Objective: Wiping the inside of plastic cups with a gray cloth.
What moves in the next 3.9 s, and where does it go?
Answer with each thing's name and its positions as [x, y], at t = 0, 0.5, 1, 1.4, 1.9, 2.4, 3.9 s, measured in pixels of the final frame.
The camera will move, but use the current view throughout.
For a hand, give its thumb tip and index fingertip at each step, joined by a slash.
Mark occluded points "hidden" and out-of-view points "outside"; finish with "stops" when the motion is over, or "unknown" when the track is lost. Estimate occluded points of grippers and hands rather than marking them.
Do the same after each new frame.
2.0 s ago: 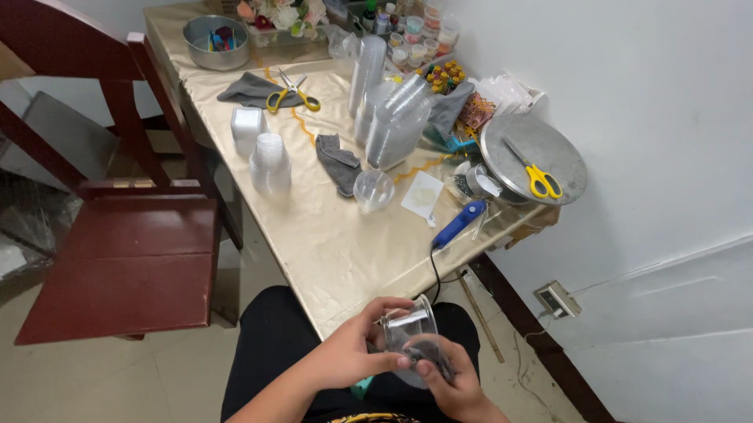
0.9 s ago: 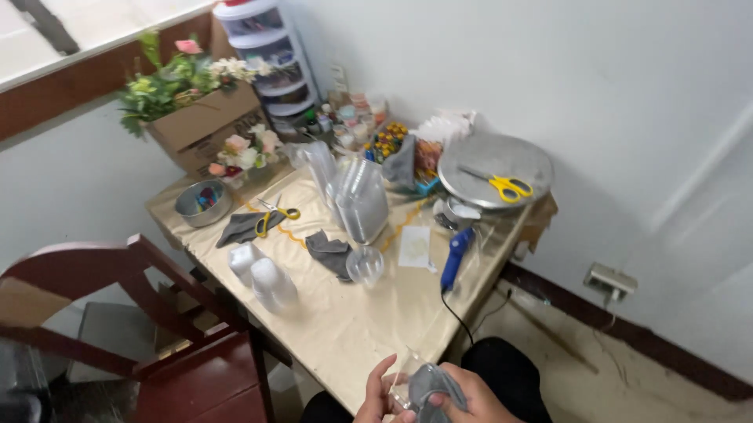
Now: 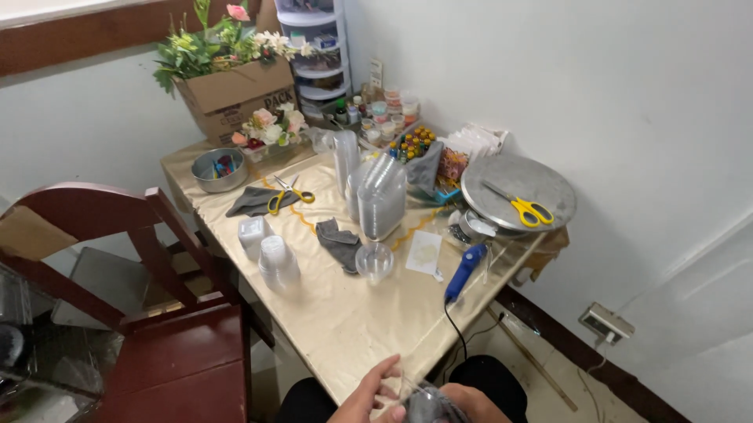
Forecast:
clear plastic cup: [418, 402] [409, 347] [434, 365] [453, 380] [476, 397] [393, 339] [398, 392]
gray cloth: [432, 410] [447, 373] [437, 385] [413, 372] [459, 377] [410, 374] [419, 397]
left hand: [400, 400]/[396, 364] [409, 389]/[418, 394] outside [433, 397]/[440, 375] outside/[466, 422] [405, 359]/[408, 328] [381, 406]/[384, 411]
right hand: [440, 415]/[436, 404] [446, 382]/[437, 357] [453, 353]/[421, 351] [421, 395]/[428, 354] [459, 341]/[432, 356] [446, 391]/[436, 329] [445, 395]/[416, 379]

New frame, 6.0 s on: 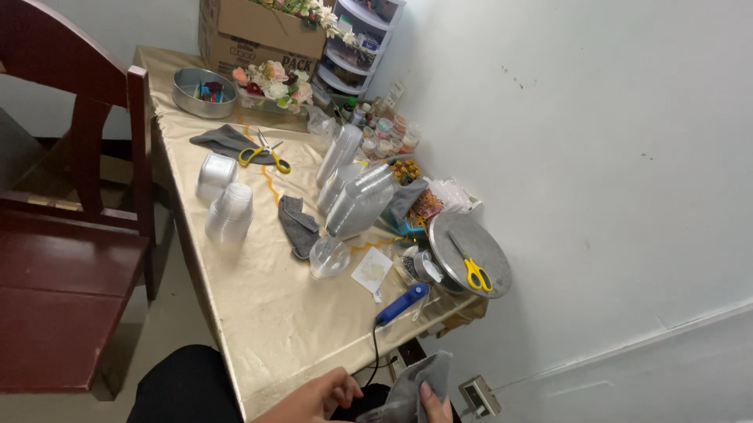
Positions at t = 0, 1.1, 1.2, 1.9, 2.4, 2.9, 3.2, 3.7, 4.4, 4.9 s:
gray cloth: hidden [376, 377] [382, 371] [375, 375] [375, 383] [372, 381] [362, 391] [367, 370] [353, 386] [356, 379]
left hand: outside/[357, 404] [357, 363]/[374, 349] [366, 381]/[384, 359] [373, 422]/[373, 419] [371, 386]/[395, 380] outside/[392, 412] [370, 420]/[388, 392] [355, 420]/[378, 385] outside/[369, 413] [352, 405]/[359, 400]

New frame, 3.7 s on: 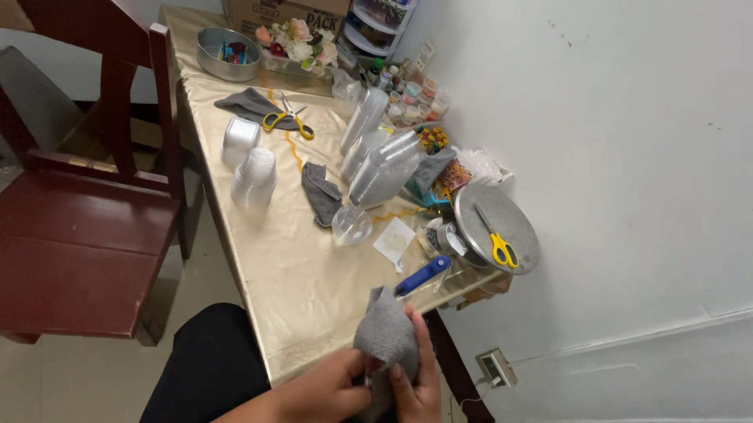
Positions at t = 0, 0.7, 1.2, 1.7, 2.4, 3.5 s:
clear plastic cup: [379, 367] hidden hidden [386, 376] [391, 354] [409, 360]
gray cloth: [386, 338] [370, 352] [374, 346] [382, 342] [387, 343] [398, 332]
left hand: [372, 385]/[396, 354] [370, 392]/[386, 379] [370, 371]/[377, 366] [384, 402]/[396, 398] [374, 361]/[386, 375] [404, 387]/[402, 379]
right hand: [391, 363]/[412, 317] [375, 366]/[381, 333] [370, 380]/[382, 339] [405, 359]/[392, 348] [397, 371]/[408, 344] [429, 337]/[420, 316]

